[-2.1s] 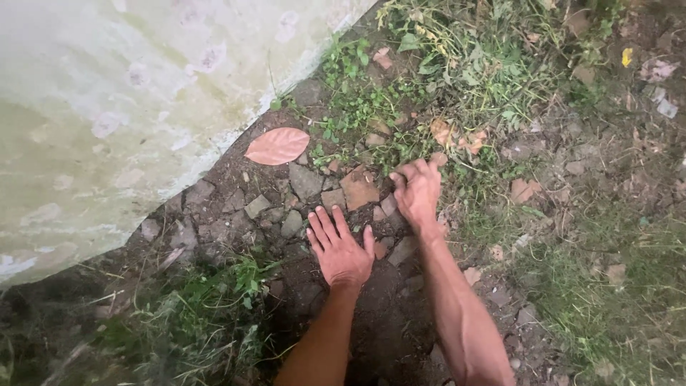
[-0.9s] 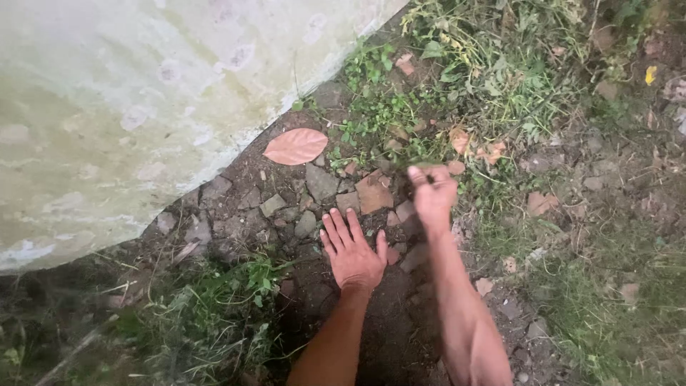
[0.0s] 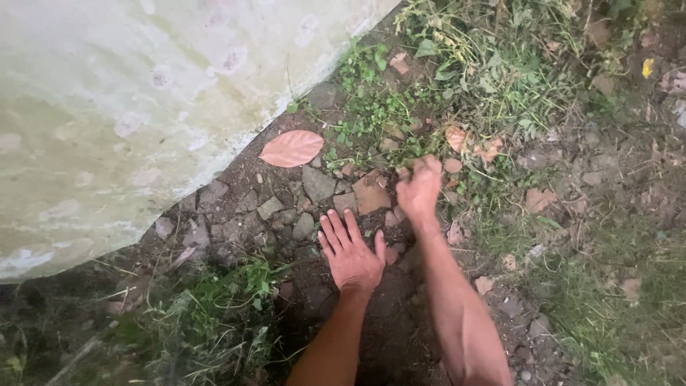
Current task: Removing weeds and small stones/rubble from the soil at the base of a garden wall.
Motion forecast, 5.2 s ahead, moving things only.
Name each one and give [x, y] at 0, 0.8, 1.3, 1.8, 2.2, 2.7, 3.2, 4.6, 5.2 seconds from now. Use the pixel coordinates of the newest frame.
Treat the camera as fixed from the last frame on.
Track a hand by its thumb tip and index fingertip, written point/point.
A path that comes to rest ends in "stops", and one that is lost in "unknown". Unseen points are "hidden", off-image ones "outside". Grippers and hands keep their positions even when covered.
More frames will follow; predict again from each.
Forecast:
handful of green weeds: [411, 169] [409, 166] [459, 179] [381, 214] [326, 216] [219, 234] [212, 246] hidden hidden
small bunch of weed sprigs: hidden hidden hidden hidden hidden hidden hidden [335, 176] [339, 155]
left hand: [377, 231]/[342, 209] [378, 230]/[343, 208] [380, 226]/[342, 204] [354, 182]/[384, 182] [312, 194]/[329, 200] [221, 223]/[239, 240] [223, 234]/[218, 244] [346, 207]/[341, 197] [359, 174]/[351, 158]
right hand: [407, 173]/[408, 166] [403, 167]/[407, 161] [448, 170]/[445, 166] [390, 198]/[383, 198] [335, 247]/[324, 233] [272, 298]/[267, 274] [257, 284]/[265, 270] [402, 228]/[424, 202] [405, 225]/[421, 206]

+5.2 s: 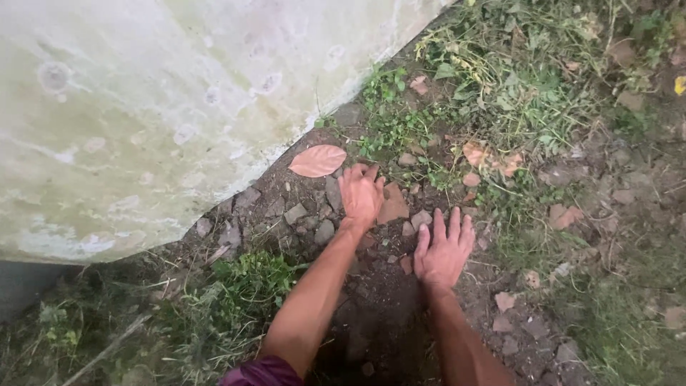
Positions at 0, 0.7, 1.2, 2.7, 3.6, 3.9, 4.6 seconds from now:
small bunch of weed sprigs: [362, 161] [360, 167] [332, 162] [360, 158] [334, 153] [344, 140] [313, 142]
left hand: [381, 178]/[374, 165] [370, 175]/[371, 172] [333, 160]/[336, 160] [372, 170]/[371, 168] [339, 142]/[348, 162] [354, 140]/[350, 145] [321, 161]/[320, 149]

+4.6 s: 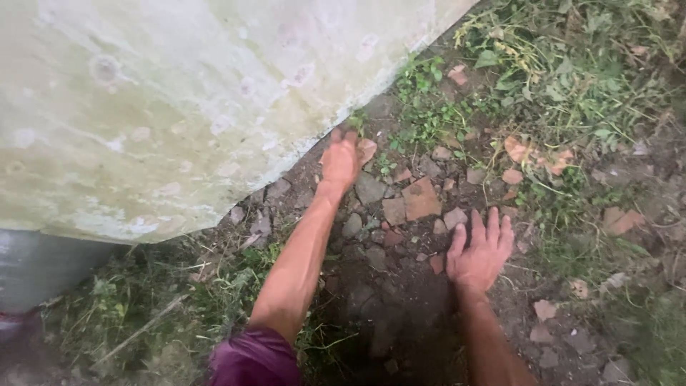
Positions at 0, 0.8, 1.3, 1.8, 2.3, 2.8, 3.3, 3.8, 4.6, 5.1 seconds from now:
pinkish-brown dry leaf: [363, 151] [333, 152] [283, 278] [269, 274] stops
small bunch of weed sprigs: [347, 130] [321, 147] [290, 247] hidden hidden hidden hidden hidden hidden hidden
small tuft of weeds: hidden hidden [386, 164] [386, 164] [386, 164] [386, 164] [382, 166] [396, 177] [390, 171] [400, 167]
left hand: [354, 150]/[353, 137] [325, 151]/[330, 147] [298, 250]/[293, 250] [375, 185]/[373, 164] [382, 170]/[383, 167] [373, 171]/[370, 168] [374, 173]/[370, 167] [374, 171]/[371, 168] [374, 177]/[370, 166] [381, 175]/[376, 166]
right hand: [460, 228]/[474, 211] [461, 226]/[474, 211] [460, 227]/[475, 213] [463, 230]/[479, 215] [462, 233]/[479, 219] [409, 195]/[424, 191] [383, 177]/[387, 167] [399, 178]/[398, 180] [388, 174]/[392, 168] [398, 168]/[403, 166]

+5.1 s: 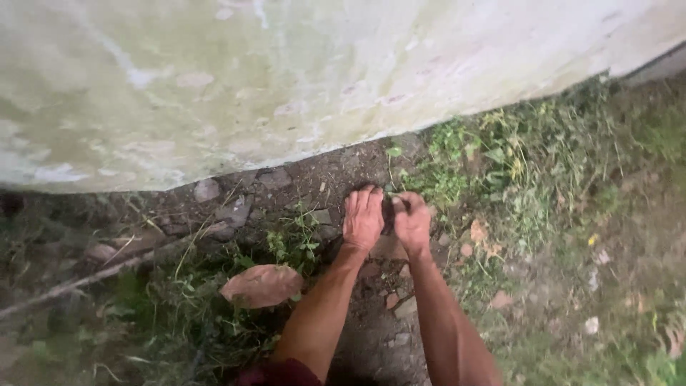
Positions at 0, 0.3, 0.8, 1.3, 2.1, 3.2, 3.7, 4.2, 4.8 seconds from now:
small tuft of weeds: [398, 198] [393, 202] [388, 194] [399, 199] [394, 206] [395, 208] [365, 217] [240, 249] hidden
left hand: [379, 198]/[379, 188] [375, 200]/[375, 187] [369, 196]/[368, 186] [374, 195]/[370, 184] [375, 194]/[370, 183] [388, 213]/[391, 203] [356, 218]/[358, 214] [286, 252]/[269, 244] [378, 247]/[360, 220]
right hand: [394, 198]/[397, 197] [386, 204]/[390, 200] [383, 200]/[384, 198] [397, 196]/[400, 191] [392, 210]/[395, 206] [393, 209]/[393, 203] [368, 217]/[363, 209] [293, 237]/[288, 225] [403, 234]/[412, 223]

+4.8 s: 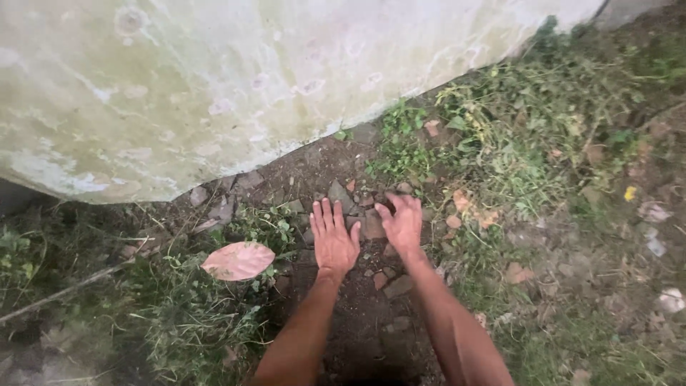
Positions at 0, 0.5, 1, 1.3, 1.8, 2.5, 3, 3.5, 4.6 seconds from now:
handful of leafy weeds: [394, 172] [379, 176] [389, 175] [376, 172] [391, 164] [372, 156] [396, 164] [403, 161] [394, 178]
right hand: [379, 205]/[388, 194] [370, 187]/[371, 186] [382, 174]/[386, 168] [363, 168]/[373, 162] [384, 161]/[384, 164] [366, 156]/[370, 152] [389, 158]/[394, 156] [394, 159]/[395, 156] [381, 178]/[388, 171]

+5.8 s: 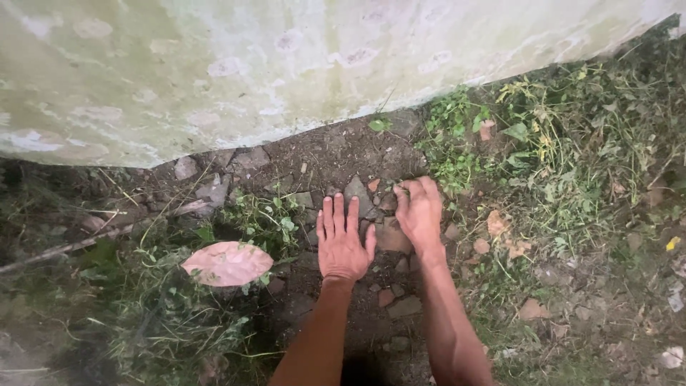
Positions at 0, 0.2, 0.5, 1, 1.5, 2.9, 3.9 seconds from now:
handful of leafy weeds: [406, 189] [410, 189] [462, 189] [432, 195] [431, 193] [475, 197] [478, 192]
left hand: [371, 226]/[351, 197] [371, 227]/[351, 198] [371, 227]/[352, 198] [372, 226]/[352, 197] [371, 226]/[352, 197] [399, 229]/[383, 201] [399, 228]/[383, 201]
right hand: [397, 189]/[404, 184] [406, 190]/[409, 184] [452, 186]/[450, 188] [420, 195]/[429, 184] [430, 197]/[427, 191] [466, 191]/[464, 190] [465, 185]/[465, 185]

